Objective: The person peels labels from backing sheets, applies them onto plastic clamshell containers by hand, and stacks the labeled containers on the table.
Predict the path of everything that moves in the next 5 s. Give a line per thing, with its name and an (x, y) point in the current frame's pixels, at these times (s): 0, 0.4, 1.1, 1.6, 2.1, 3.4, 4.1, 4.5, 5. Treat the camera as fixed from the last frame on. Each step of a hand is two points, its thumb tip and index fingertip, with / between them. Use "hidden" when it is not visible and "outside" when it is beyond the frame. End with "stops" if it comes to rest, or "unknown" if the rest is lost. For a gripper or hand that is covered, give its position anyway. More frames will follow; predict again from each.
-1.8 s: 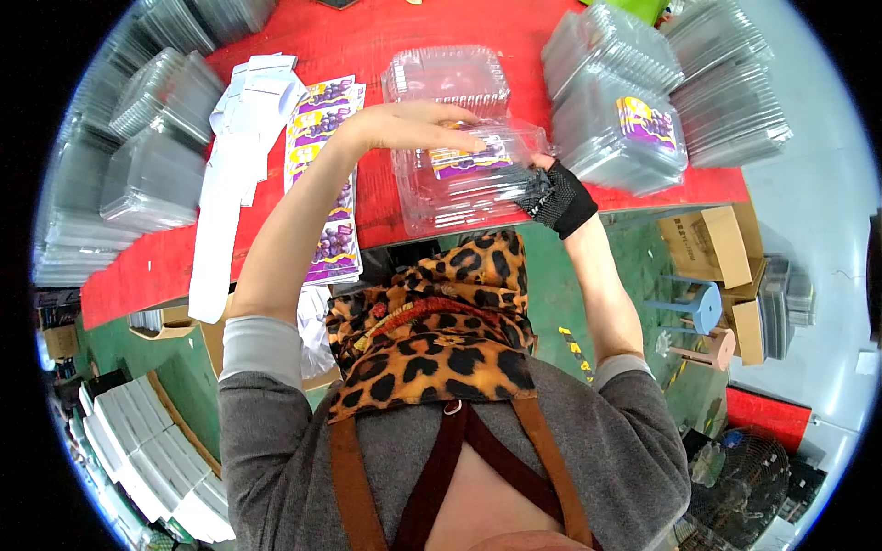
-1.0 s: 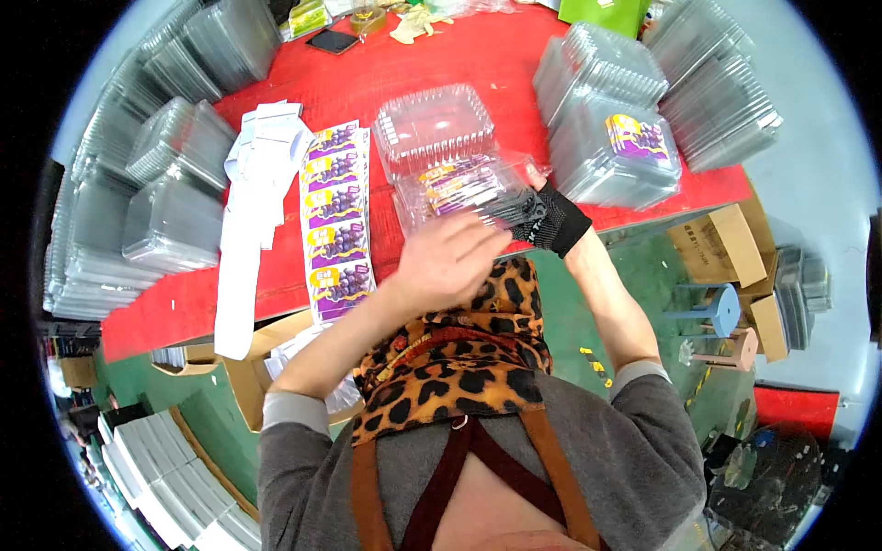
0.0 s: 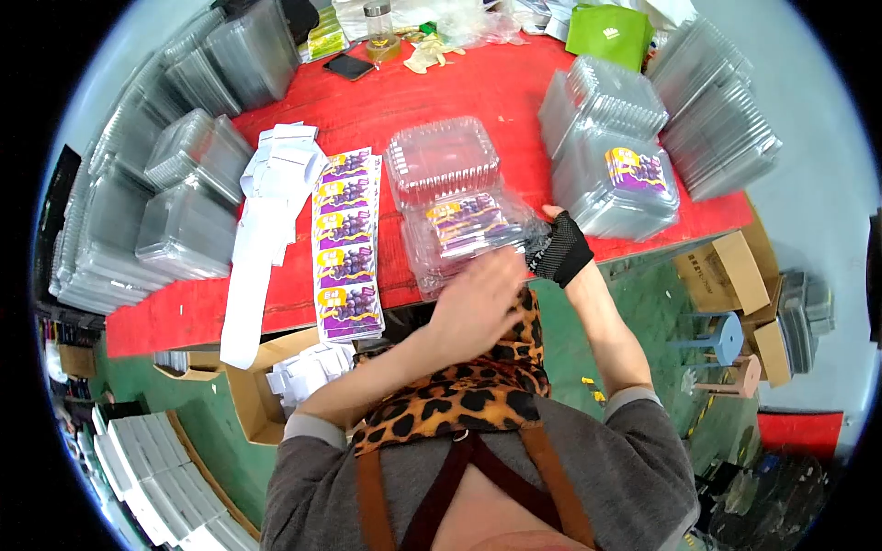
clear clamshell container: (456, 201) (460, 197) (469, 174) (629, 106) (603, 129) stops
purple and yellow grape label: (349, 309) (349, 309) (349, 309) (349, 309) (349, 309) (374, 306) (377, 312) stops
left hand: (522, 315)/(523, 267) (440, 349)/(446, 333) (402, 346)/(402, 335) (353, 352)/(364, 350) (326, 333)/(329, 345) (355, 341)/(361, 338) (349, 342)/(352, 346) (345, 342)/(353, 339) (353, 343)/(357, 340)
right hand: (537, 205)/(503, 201) (514, 238)/(501, 202) (535, 252)/(524, 202) (691, 171)/(680, 160) (685, 181)/(701, 174) (366, 328)/(355, 308) (385, 311)/(365, 292) (386, 320)/(365, 305) (380, 337)/(367, 316)

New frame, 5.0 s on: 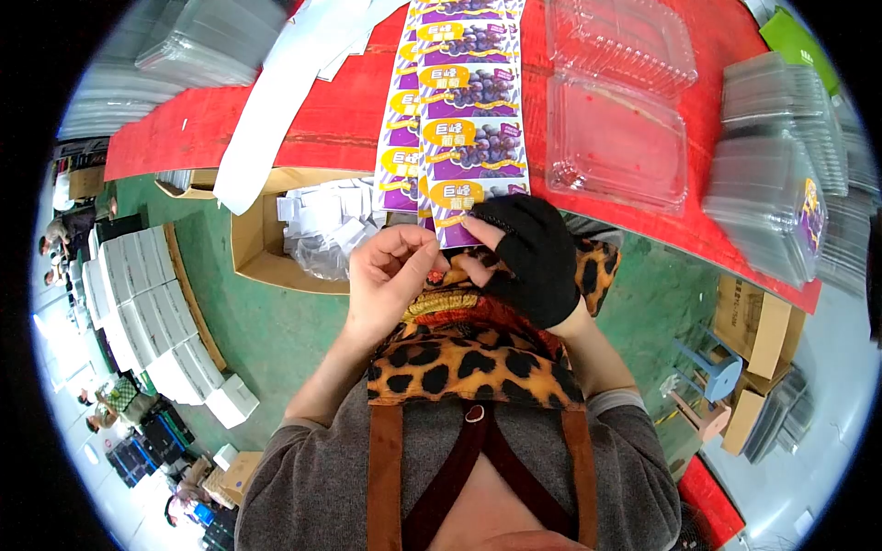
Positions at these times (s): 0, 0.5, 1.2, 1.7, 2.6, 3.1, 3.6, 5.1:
backing sheet of grape labels: (471, 106) (487, 109) (485, 121) (493, 115) (493, 105) (531, 98) (494, 74) (482, 90)
purple and yellow grape label: (469, 207) (494, 213) (484, 237) (498, 239) (509, 236) (686, 181) (659, 132) (650, 172)
left hand: (430, 248)/(437, 243) (459, 263)/(457, 257) (447, 267)/(455, 262) (487, 259)/(493, 266) (498, 262)/(509, 263) (500, 239)/(509, 242) (489, 207)/(502, 227) (495, 165)/(500, 154)
right hand: (475, 254)/(474, 223) (482, 280)/(490, 262) (528, 247)/(526, 241) (544, 279)/(542, 258) (574, 281)/(580, 230) (673, 213)/(670, 196) (658, 175)/(656, 151) (693, 222)/(681, 207)

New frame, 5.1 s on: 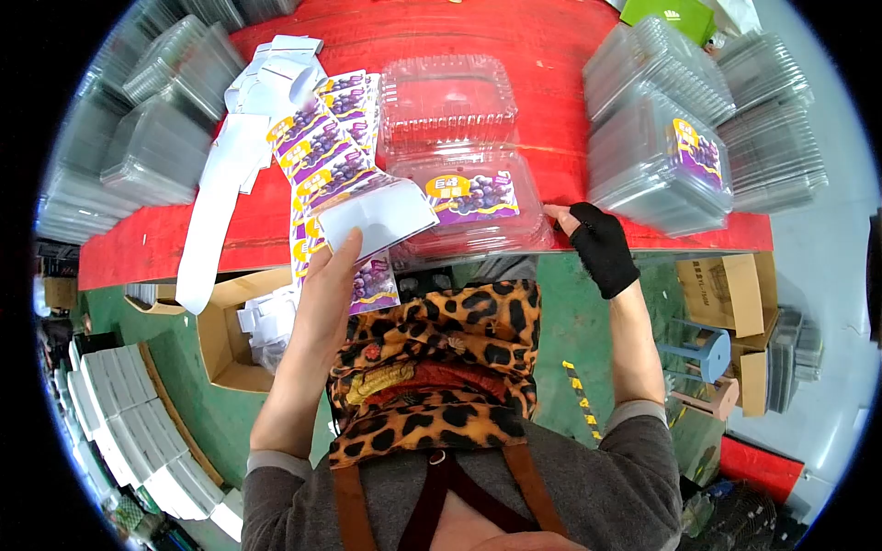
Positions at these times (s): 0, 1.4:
backing sheet of grape labels: (338, 176) (361, 174)
left hand: (351, 230)/(364, 222) (384, 216)/(383, 198)
right hand: (562, 216)/(550, 209) (459, 283)/(449, 257)

